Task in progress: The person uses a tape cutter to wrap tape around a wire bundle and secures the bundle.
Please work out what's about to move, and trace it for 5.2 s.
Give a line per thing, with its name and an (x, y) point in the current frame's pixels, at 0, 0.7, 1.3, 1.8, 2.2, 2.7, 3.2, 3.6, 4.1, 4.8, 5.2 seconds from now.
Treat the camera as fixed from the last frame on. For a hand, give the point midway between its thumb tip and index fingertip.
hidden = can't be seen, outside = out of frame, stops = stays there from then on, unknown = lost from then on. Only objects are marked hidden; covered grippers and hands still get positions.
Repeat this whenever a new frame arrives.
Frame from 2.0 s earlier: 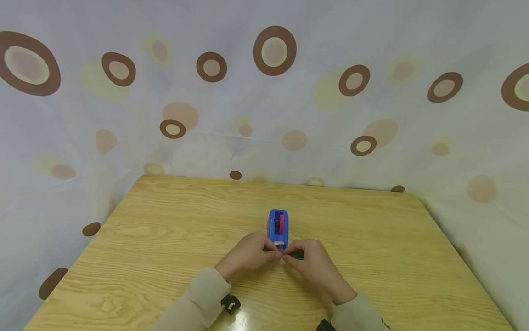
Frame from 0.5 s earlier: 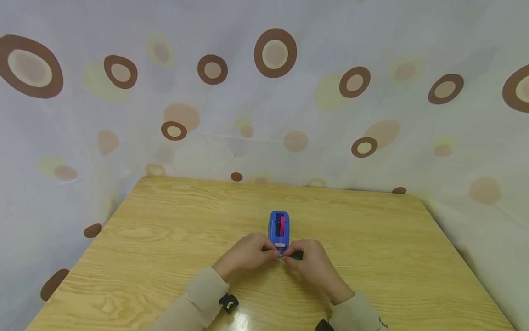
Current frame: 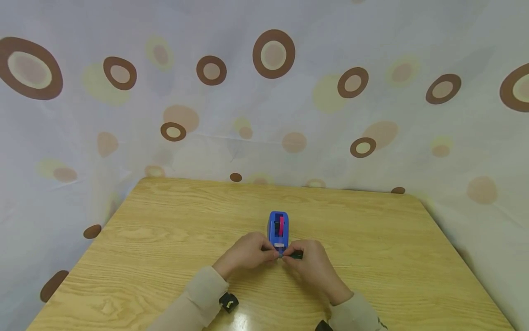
left hand: (283, 254) (285, 252) (285, 251) (283, 251) (284, 251) (285, 249) (286, 248) (285, 247) (279, 237) stops

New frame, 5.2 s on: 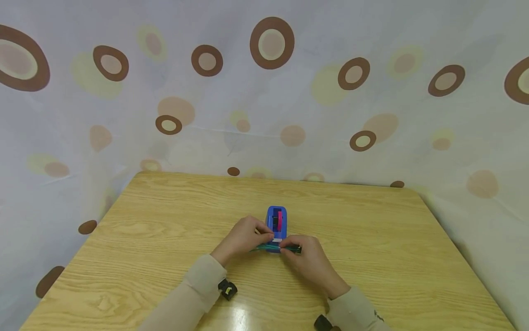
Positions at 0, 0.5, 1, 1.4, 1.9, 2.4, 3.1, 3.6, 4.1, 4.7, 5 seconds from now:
bundle of green wires: (278, 246) (277, 247) (277, 248) (278, 246) (278, 245) (278, 239) (279, 233) (282, 232) stops
right hand: (285, 247) (285, 247) (285, 247) (286, 246) (286, 244) (286, 239) (285, 233) (287, 231) stops

